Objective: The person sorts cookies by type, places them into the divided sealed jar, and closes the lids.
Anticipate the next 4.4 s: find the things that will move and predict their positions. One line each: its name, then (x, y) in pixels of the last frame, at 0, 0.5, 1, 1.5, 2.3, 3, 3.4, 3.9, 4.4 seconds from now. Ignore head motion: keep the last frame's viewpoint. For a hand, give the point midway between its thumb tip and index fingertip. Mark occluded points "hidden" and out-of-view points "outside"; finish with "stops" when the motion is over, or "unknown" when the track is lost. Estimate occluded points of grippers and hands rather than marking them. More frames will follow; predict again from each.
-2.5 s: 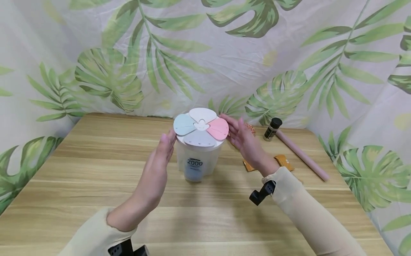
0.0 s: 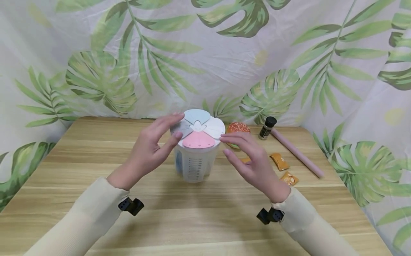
left hand: (176, 125) (183, 145) (184, 145) (183, 144) (185, 138) (185, 133) stops
right hand: (215, 146) (201, 146) (203, 145) (204, 145) (202, 134) (201, 124) (201, 124) (214, 126) (229, 145)

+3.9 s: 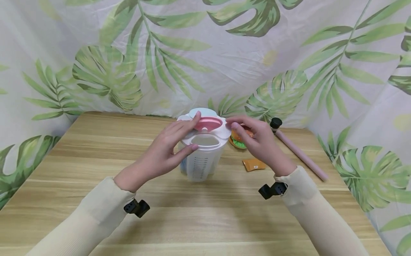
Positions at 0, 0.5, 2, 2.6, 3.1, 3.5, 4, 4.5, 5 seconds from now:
orange cookie packet: (254, 164) (254, 164) (251, 165) (256, 168) (260, 172) (260, 172) (253, 157) (244, 141) (229, 130)
right hand: (222, 125) (235, 145) (241, 162) (244, 163) (248, 165) (250, 163) (247, 149) (243, 134) (231, 126)

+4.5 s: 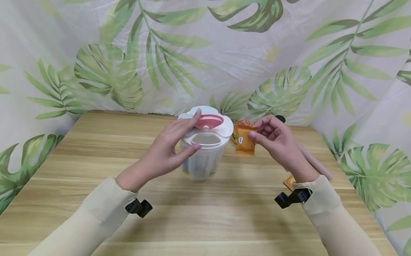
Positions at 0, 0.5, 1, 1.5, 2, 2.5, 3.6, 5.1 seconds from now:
orange cookie packet: (245, 139) (229, 129) (208, 135) (200, 141) hidden hidden hidden hidden
right hand: (244, 133) (232, 124) (209, 132) (203, 144) (203, 147) (203, 147) (261, 138) (272, 148)

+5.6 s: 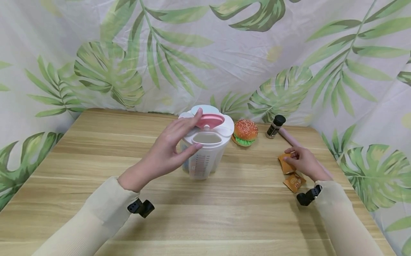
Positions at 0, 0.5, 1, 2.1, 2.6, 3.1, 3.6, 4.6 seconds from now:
orange cookie packet: (286, 164) (276, 150) (257, 133) (209, 135) (203, 140) hidden hidden hidden
right hand: (275, 155) (269, 141) (256, 126) (210, 135) (204, 142) (204, 144) (222, 138) (285, 168)

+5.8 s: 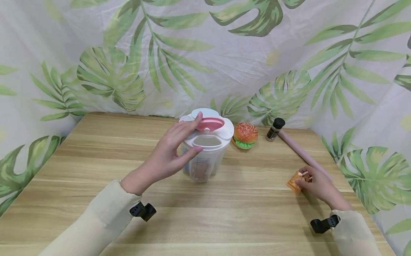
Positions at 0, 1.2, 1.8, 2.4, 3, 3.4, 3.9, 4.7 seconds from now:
orange cookie packet with printed picture: (299, 181) (257, 138) (230, 128) (211, 135) hidden hidden hidden hidden
right hand: (288, 176) (253, 132) (229, 123) (210, 135) (206, 145) (216, 129) (210, 124) (208, 141)

